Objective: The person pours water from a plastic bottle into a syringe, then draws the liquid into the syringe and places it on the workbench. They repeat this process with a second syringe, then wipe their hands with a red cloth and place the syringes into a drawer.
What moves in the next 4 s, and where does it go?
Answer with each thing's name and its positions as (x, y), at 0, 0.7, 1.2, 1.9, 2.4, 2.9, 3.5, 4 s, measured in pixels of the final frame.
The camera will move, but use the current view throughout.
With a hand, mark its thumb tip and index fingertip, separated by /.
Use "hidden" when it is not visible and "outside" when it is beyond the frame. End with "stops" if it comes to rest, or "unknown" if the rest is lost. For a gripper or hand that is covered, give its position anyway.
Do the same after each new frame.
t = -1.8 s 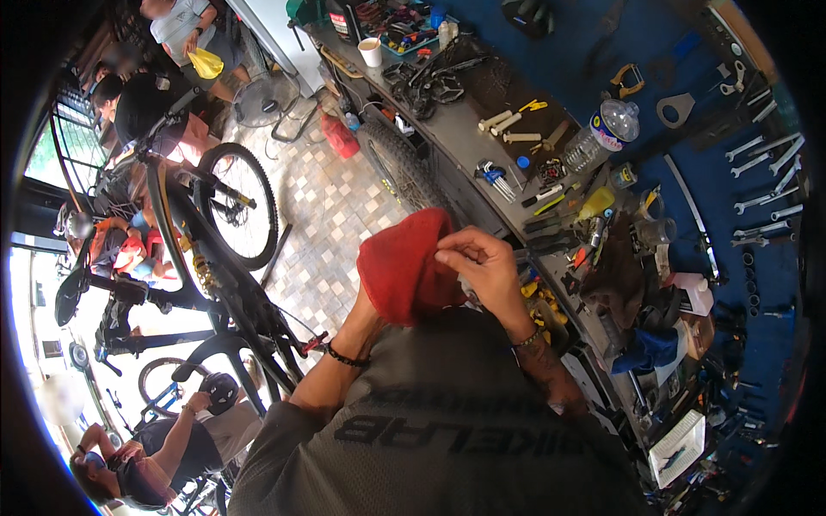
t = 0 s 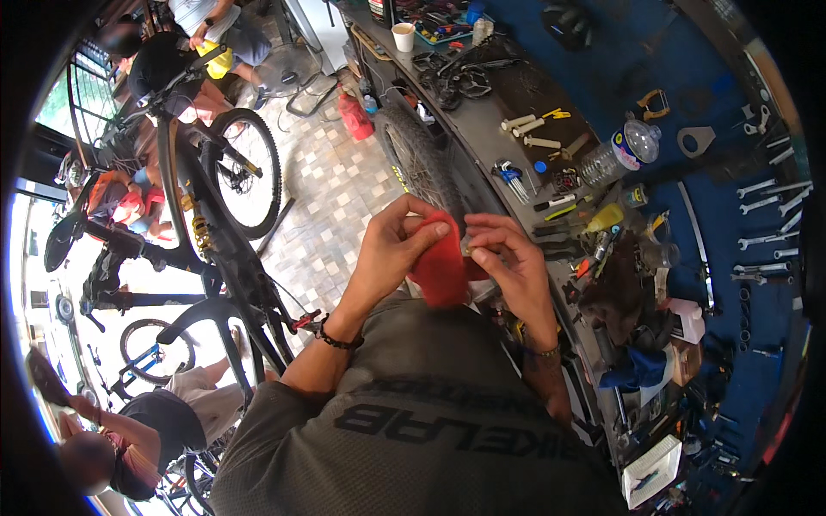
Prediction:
red cloth: (439, 262) (440, 268) (448, 258) (459, 229) (443, 265) (428, 300) (370, 282) (394, 291)
small brass fitting: (466, 244) (472, 213) (474, 219) (476, 217) (479, 215) (481, 208) (475, 202) (474, 204)
left hand: (440, 224)/(438, 221) (451, 220)/(450, 206) (461, 223)/(460, 212) (467, 236)/(470, 213) (460, 221)/(464, 206) (459, 224)/(463, 207) (456, 215)/(457, 201) (450, 215)/(453, 201)
right hand: (474, 255)/(472, 247) (481, 222)/(476, 212) (482, 225)/(481, 213) (484, 218)/(483, 210) (483, 221)/(483, 214) (488, 212)/(487, 205) (487, 203)/(488, 197) (480, 205)/(483, 202)

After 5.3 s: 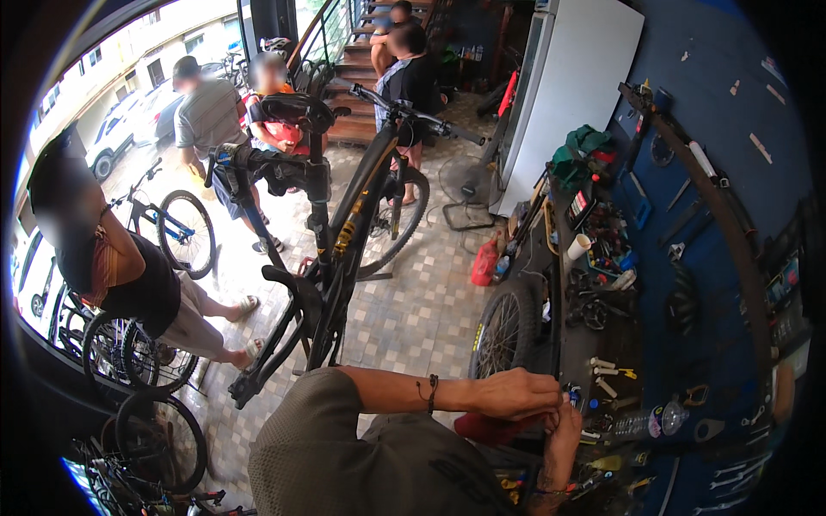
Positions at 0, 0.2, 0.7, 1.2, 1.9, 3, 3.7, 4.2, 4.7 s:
red cloth: (490, 427) (476, 418) (518, 391) (523, 389) (498, 370) (557, 354) (558, 356) (507, 332) (528, 372)
left hand: (548, 411)/(558, 402) (557, 399)/(560, 395) (549, 366)/(545, 365) (551, 365)/(546, 366) (506, 348)/(503, 353) (559, 374)/(566, 369) (562, 367)/(574, 370) (506, 325)/(509, 325) (519, 368)/(525, 370)
right hand: (568, 397)/(553, 419) (569, 398)/(558, 408) (566, 406)/(571, 401) (566, 418)/(574, 407) (578, 366)/(582, 365) (548, 432)/(548, 435) (584, 379)/(587, 380) (581, 358)/(583, 356) (532, 368)/(518, 367)

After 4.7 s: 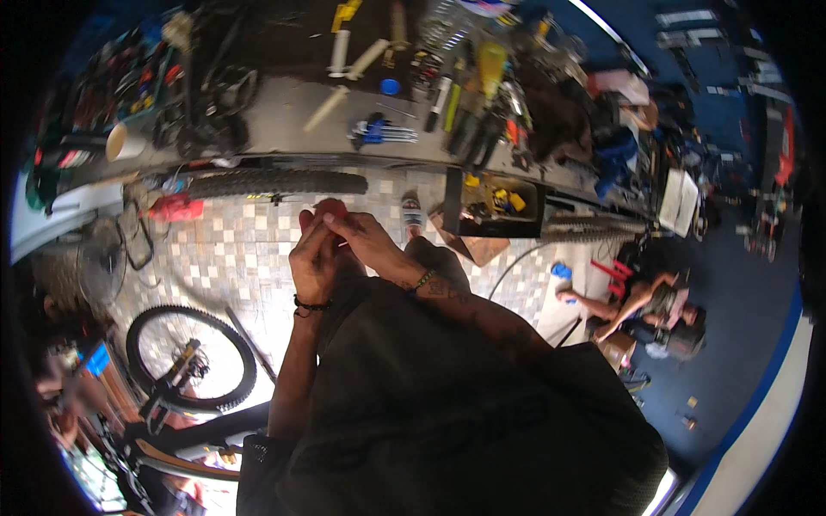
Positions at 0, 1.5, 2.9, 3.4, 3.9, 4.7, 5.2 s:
red cloth: (330, 217) (408, 299) (422, 302) (418, 301) (420, 302) (448, 288) (513, 262)
small metal fitting: hidden hidden hidden hidden hidden (513, 201) (507, 242)
left hand: (326, 235)/(328, 221) (384, 315)/(378, 311) (399, 322)/(398, 325) (396, 323)/(396, 327) (398, 323)/(397, 323) (432, 295)/(431, 295) (504, 251)/(504, 254)
right hand: (325, 220)/(323, 229) (475, 204)/(481, 201) (490, 207)/(490, 204) (483, 201)/(479, 193) (476, 201)/(475, 195) (517, 204)/(512, 204) (513, 242)/(511, 237)

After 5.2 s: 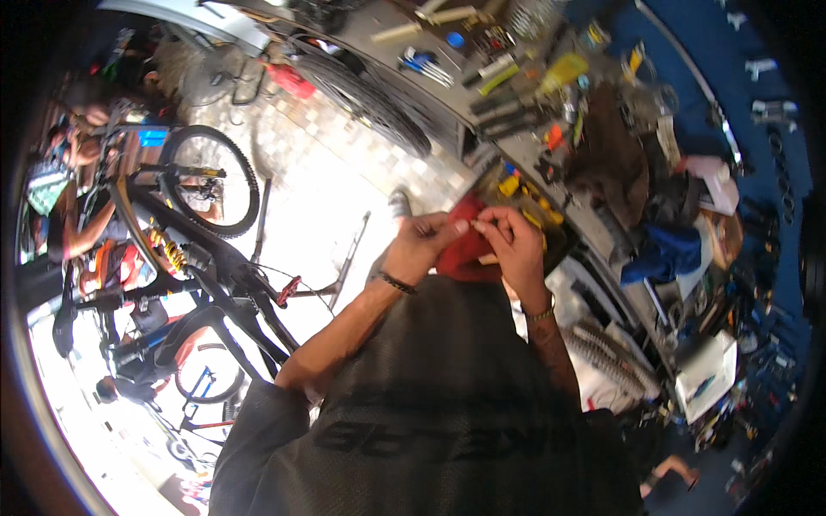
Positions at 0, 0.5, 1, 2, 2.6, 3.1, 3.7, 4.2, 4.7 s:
red cloth: (465, 245) (445, 244) (469, 235) (531, 275) (533, 290) (547, 297) (527, 290) (519, 291) (511, 279)
small metal fitting: (472, 222) hidden hidden hidden hidden (598, 326) (560, 308) (552, 293) (545, 278)
left hand: (458, 221)/(462, 233) (439, 208)/(450, 198) (483, 202)/(482, 199) (575, 246)/(566, 242) (579, 264)/(577, 266) (591, 265)/(586, 272) (576, 263)/(570, 270) (568, 269)/(562, 275) (546, 265)/(548, 261)
right hand: (479, 226)/(482, 220) (455, 215)/(455, 195) (500, 214)/(503, 202) (567, 286)/(578, 279) (572, 299)/(583, 295) (599, 337)/(589, 322) (571, 316)/(567, 305) (566, 308)/(552, 287) (544, 282)/(519, 276)

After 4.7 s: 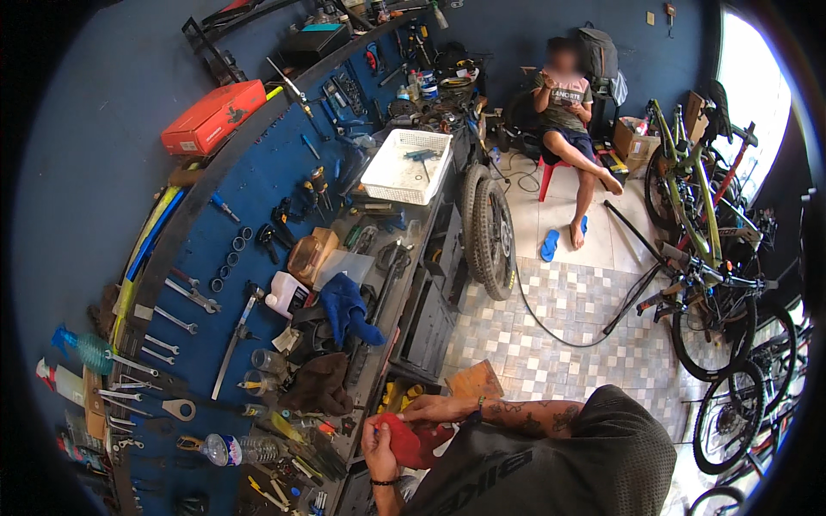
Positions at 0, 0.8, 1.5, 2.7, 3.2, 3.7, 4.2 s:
small metal fitting: (399, 415) (390, 419) (382, 422) (391, 427) (389, 432) (389, 430) (381, 431)
right hand: (398, 419)/(410, 430) (403, 421)/(403, 416) (388, 421)/(399, 419) (393, 425)/(396, 419) (393, 431)/(393, 424) stops

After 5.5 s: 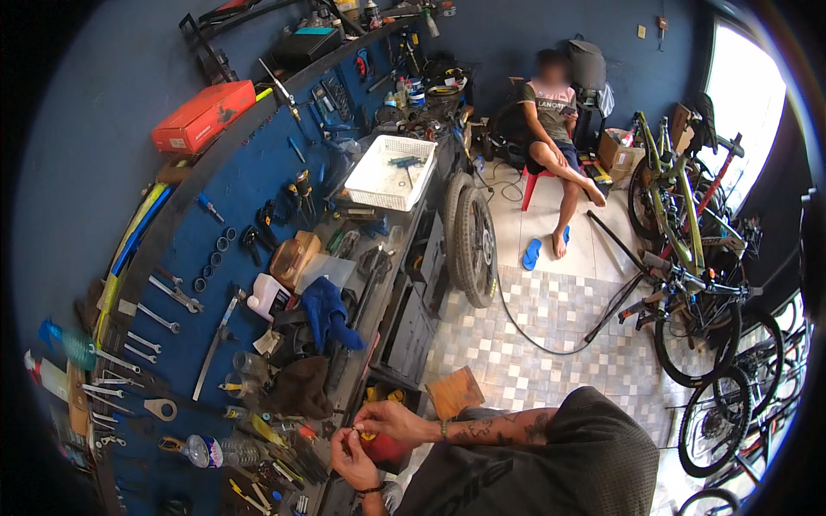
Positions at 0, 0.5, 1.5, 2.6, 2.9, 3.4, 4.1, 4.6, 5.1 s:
red cloth: (383, 446) (371, 448) (350, 467) (379, 510) outside outside outside outside outside
small metal fitting: (355, 428) (345, 429) (322, 432) (324, 484) outside outside outside outside outside
left hand: (351, 431)/(350, 431) (332, 438)/(329, 438) (323, 439)/(316, 437) (330, 493)/(326, 490) outside outside outside outside outside
right hand: (358, 425)/(358, 424) (333, 428)/(334, 422) (323, 428)/(325, 423) (319, 484)/(330, 474) outside outside outside outside outside

